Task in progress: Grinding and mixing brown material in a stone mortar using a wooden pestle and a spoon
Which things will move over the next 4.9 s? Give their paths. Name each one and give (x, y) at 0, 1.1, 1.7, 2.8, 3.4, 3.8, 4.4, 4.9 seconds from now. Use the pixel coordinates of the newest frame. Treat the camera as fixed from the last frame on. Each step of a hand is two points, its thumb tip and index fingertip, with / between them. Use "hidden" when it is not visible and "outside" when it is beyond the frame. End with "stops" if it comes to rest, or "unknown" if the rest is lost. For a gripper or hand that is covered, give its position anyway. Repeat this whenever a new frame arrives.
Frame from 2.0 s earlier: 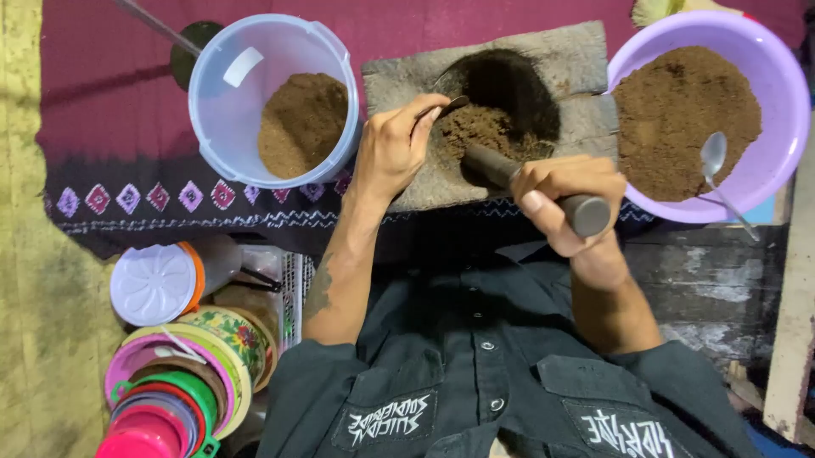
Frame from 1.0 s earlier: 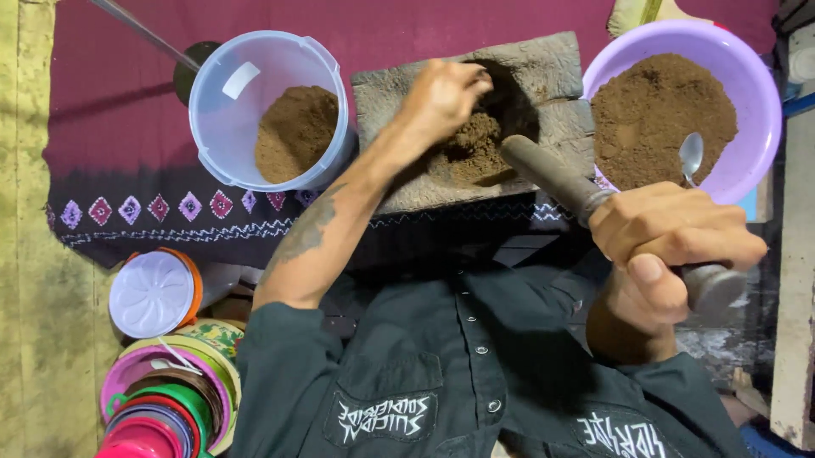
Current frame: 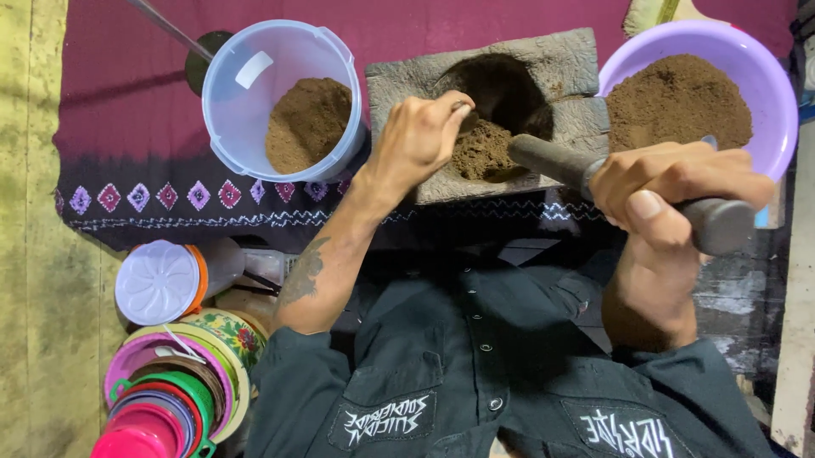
dark wooden pestle: (606, 182) (518, 181) (490, 177) (616, 199) (629, 208) (615, 181) (560, 172) (533, 175)
metal spoon: (460, 108) (447, 110) (444, 108) (461, 92) (496, 112) (468, 113) (437, 108) (443, 110)
left hand: (461, 112)/(468, 106) (436, 105)/(451, 103) (438, 105)/(447, 94) (459, 83)/(467, 77) (460, 111)/(497, 110) (469, 116)/(476, 111) (440, 106)/(447, 100) (440, 107)/(447, 102)
right hand: (625, 192)/(659, 223) (509, 186)/(524, 219) (476, 192)/(498, 215) (644, 252)/(661, 274) (661, 257)/(672, 274) (632, 186)/(670, 219) (573, 175)/(607, 198) (529, 175)/(546, 204)

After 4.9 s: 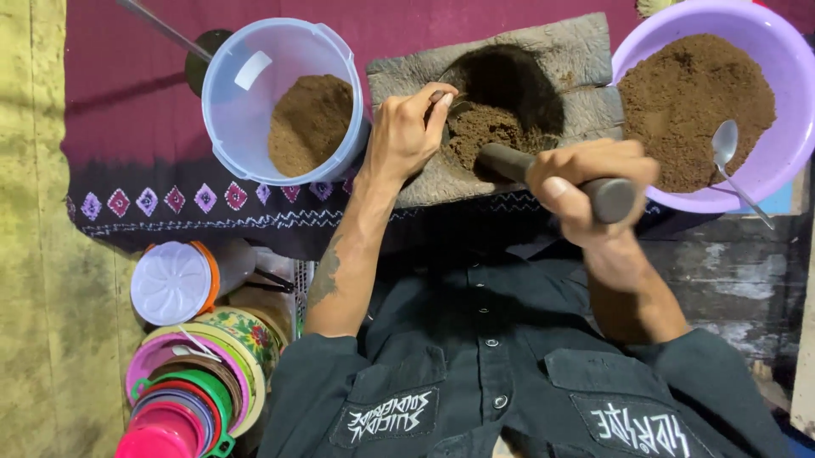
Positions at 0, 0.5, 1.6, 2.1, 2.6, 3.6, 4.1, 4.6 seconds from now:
dark wooden pestle: (548, 176) (518, 186) (535, 168) (630, 219) (632, 223) (570, 170) (546, 180) (520, 186)
metal spoon: (450, 102) (444, 97) (441, 96) (506, 63) (482, 99) (455, 94) (457, 100) (457, 102)
left hand: (446, 99)/(454, 93) (447, 95)/(454, 91) (444, 96)/(452, 89) (508, 64)/(507, 71) (443, 97)/(482, 95) (455, 99)/(463, 89) (454, 100)/(463, 99) (454, 101)/(461, 93)
right hand: (544, 176)/(561, 205) (510, 197)/(534, 219) (528, 176)/(556, 209) (650, 286)/(657, 297) (670, 278)/(678, 287) (569, 169)/(608, 205) (542, 181)/(562, 216) (503, 196)/(524, 217)

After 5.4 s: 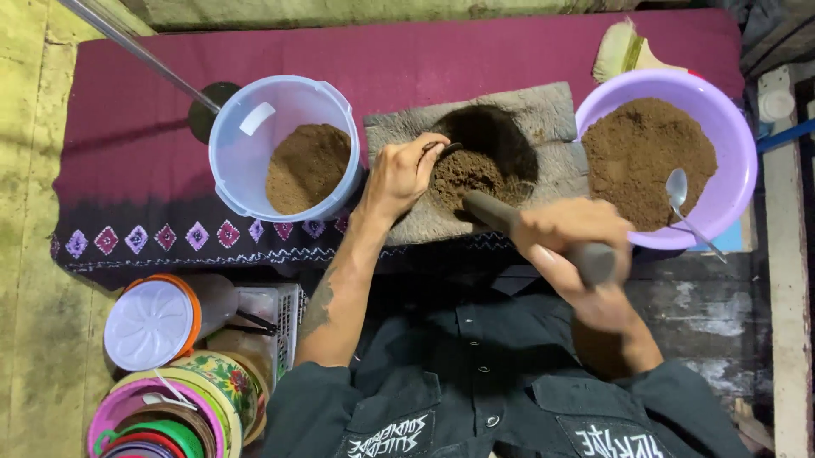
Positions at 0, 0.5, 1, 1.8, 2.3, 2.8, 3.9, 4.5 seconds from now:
dark wooden pestle: (528, 230) (511, 214) (514, 220) (539, 251) (531, 223) (528, 209) (520, 207) (493, 217)
right hand: (516, 246)/(558, 275) (511, 225)/(533, 249) (496, 235)/(520, 259) (526, 273)/(558, 302) (540, 218)/(557, 240) (527, 219)/(558, 248) (511, 210)/(536, 239) (476, 227)/(503, 254)

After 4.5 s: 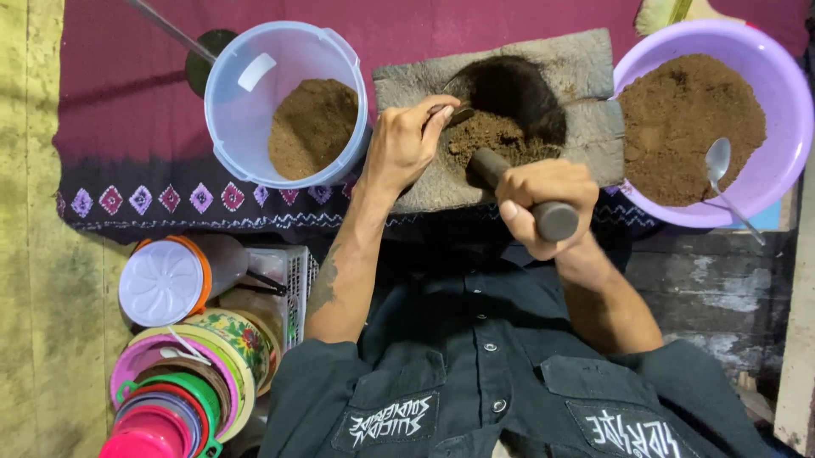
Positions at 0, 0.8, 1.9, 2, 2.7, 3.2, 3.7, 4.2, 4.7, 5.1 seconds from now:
dark wooden pestle: (517, 188) (447, 188) (463, 188) (462, 185) (444, 184) (447, 189) (430, 183) (404, 192) (412, 195) (444, 200)
metal spoon: (452, 113) (464, 121) (513, 105) (518, 92) (520, 110) (514, 101) (501, 122) (516, 144) (504, 141) (536, 115)
rectangular stone mortar: (498, 122) (498, 122) (504, 127) (504, 124) (501, 143) stops
left hand: (444, 112)/(456, 108) (456, 132)/(468, 117) (495, 207)/(492, 183) (491, 200)/(486, 187) (459, 188)/(452, 190) (464, 199)/(457, 199) (448, 172)/(437, 191) (413, 189)/(400, 213) (423, 196)/(409, 212) (467, 196)/(448, 217)
right hand: (497, 199)/(524, 229) (407, 253)/(411, 182) (552, 107)/(550, 87) (557, 84)/(560, 76) (560, 115)/(564, 108) (556, 103)/(559, 98) (559, 115)/(514, 95) (545, 162)/(559, 167) (546, 134)/(518, 116) (561, 116)/(583, 122)

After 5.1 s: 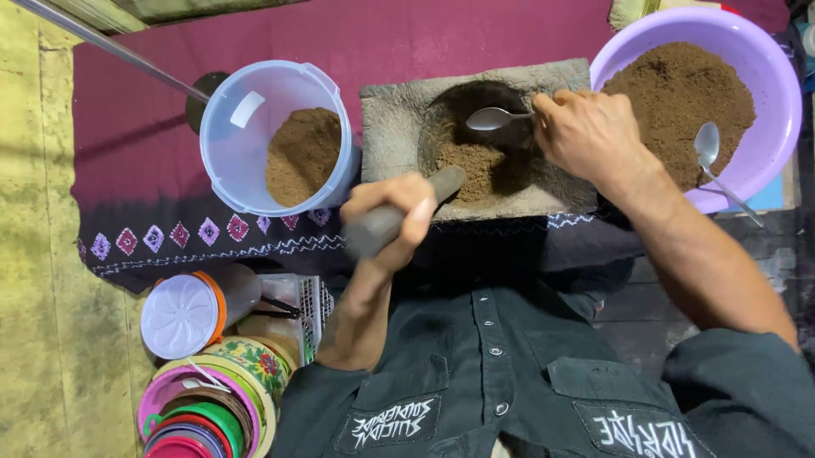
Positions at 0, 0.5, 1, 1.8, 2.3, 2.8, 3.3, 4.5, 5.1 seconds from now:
dark wooden pestle: (410, 207) (409, 229) (413, 228) (418, 233) (415, 234) (408, 228) (380, 251) (381, 244) (398, 249)
metal spoon: (509, 117) (500, 111) (499, 107) (498, 108) (497, 104) (494, 103) (488, 135) (499, 155) (494, 118)
left hand: (430, 202)/(416, 223) (430, 253)/(397, 279) (416, 233)/(402, 266) (438, 253)/(418, 284) (426, 261)/(411, 284) (424, 234)/(411, 270) (392, 275)/(386, 296) (392, 265)/(385, 289) (424, 268)/(404, 311)
right hand: (533, 116)/(556, 119) (532, 124)/(549, 122) (535, 121)/(543, 118) (533, 122)/(540, 119) (530, 110)/(542, 110) (535, 111)/(532, 103) (538, 137)/(527, 130) (506, 159)/(512, 153) (530, 127)/(541, 128)

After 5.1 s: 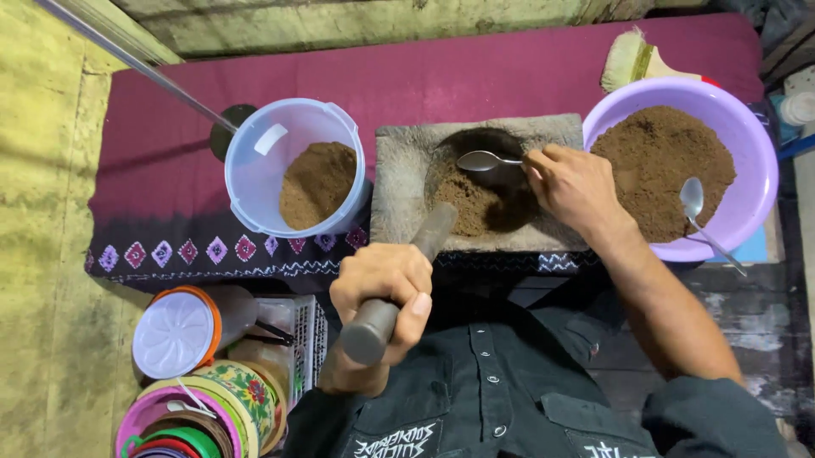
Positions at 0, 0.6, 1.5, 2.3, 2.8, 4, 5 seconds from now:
dark wooden pestle: (410, 268) (417, 261) (432, 222) (446, 228) (468, 238) (451, 229) (412, 245)
left hand: (432, 286)/(411, 326) (442, 271)/(422, 307) (449, 213)/(438, 243) (470, 223)/(456, 252) (499, 235)/(481, 264) (477, 225)/(460, 253) (428, 243)/(414, 278)
right hand: (530, 172)/(539, 173) (526, 171)/(536, 174) (528, 168)/(540, 173) (528, 168)/(539, 173) (528, 168)/(535, 169) (526, 167)/(540, 175) (511, 171)/(504, 168)

